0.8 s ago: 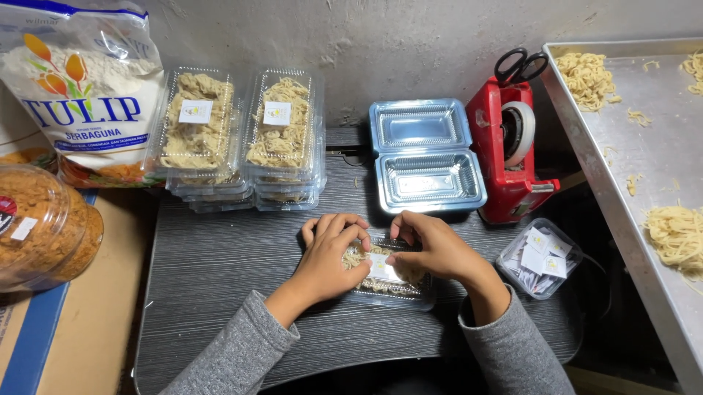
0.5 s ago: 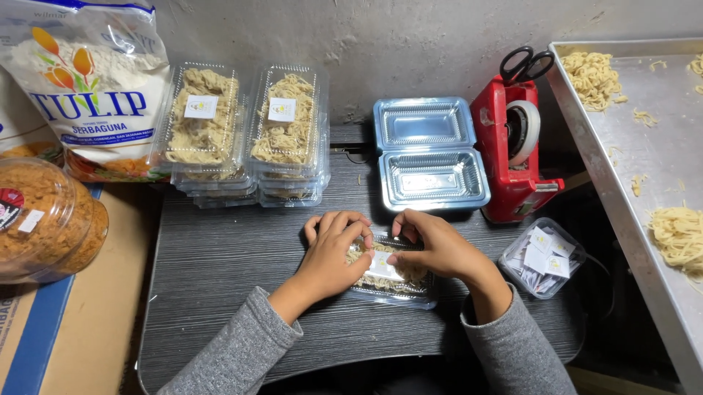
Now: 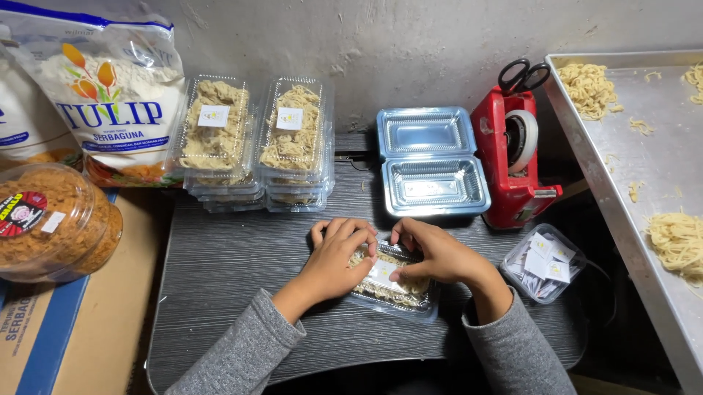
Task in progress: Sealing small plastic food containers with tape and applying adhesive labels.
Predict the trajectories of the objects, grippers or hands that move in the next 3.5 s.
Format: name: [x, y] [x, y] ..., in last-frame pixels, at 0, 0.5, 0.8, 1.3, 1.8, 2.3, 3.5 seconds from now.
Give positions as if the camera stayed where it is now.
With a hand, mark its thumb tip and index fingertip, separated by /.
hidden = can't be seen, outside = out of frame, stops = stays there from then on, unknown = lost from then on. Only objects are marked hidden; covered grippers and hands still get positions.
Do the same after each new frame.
clear plastic noodle container with white label: [391, 279] [388, 283] [300, 279] [227, 253] [217, 242] stops
left hand: [370, 265]/[368, 257] [372, 277]/[363, 263] [274, 283]/[267, 279] [230, 299]/[230, 268] [235, 286]/[129, 267] [294, 290]/[211, 262] [425, 208]/[420, 201]
right hand: [396, 278]/[396, 245] [393, 284]/[393, 246] [380, 279]/[371, 251] [347, 311]/[327, 264] [344, 303]/[330, 258] [352, 292]/[359, 289] [426, 226]/[414, 250]

